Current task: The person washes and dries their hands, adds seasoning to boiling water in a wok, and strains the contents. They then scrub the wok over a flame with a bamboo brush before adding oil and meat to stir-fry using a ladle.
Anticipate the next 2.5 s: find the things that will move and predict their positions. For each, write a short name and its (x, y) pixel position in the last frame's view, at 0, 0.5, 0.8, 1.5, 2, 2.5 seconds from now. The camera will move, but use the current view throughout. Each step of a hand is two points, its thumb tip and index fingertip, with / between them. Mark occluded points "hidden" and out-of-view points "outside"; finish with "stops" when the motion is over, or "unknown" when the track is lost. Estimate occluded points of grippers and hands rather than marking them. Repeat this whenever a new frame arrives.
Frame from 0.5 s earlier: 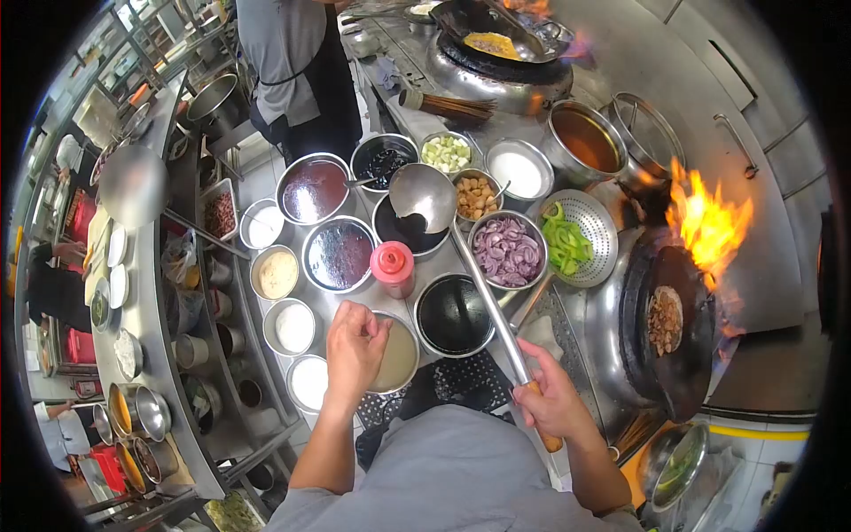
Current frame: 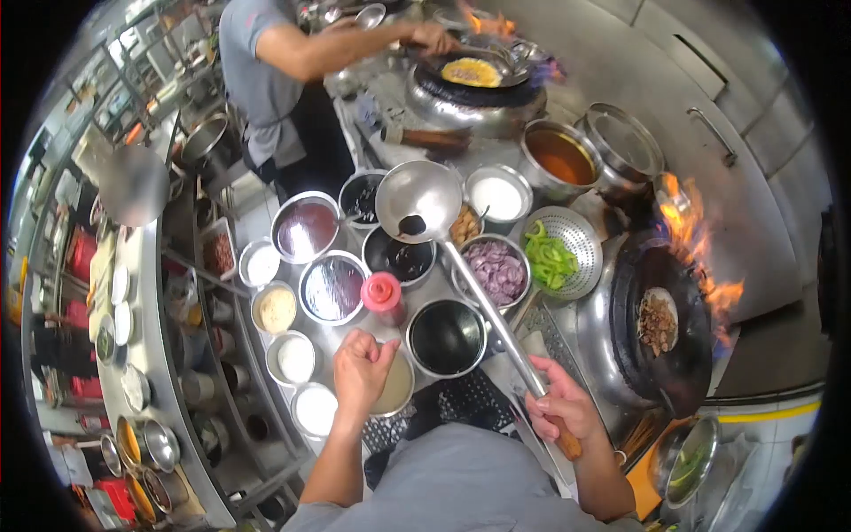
long steel ladle with wooden handle: (476, 289) (709, 330) (703, 378) (680, 294) (469, 229) (411, 239)
left hand: (393, 344)/(369, 361) (485, 348)/(483, 342) (539, 354)/(540, 337) (348, 219)/(333, 215) (337, 200)/(329, 208) (327, 217)/(331, 231)
right hand: (541, 403)/(529, 360) (673, 455)/(692, 416) (679, 445)/(692, 420) (657, 418)/(677, 385) (515, 358)/(521, 307) (443, 324)/(447, 283)

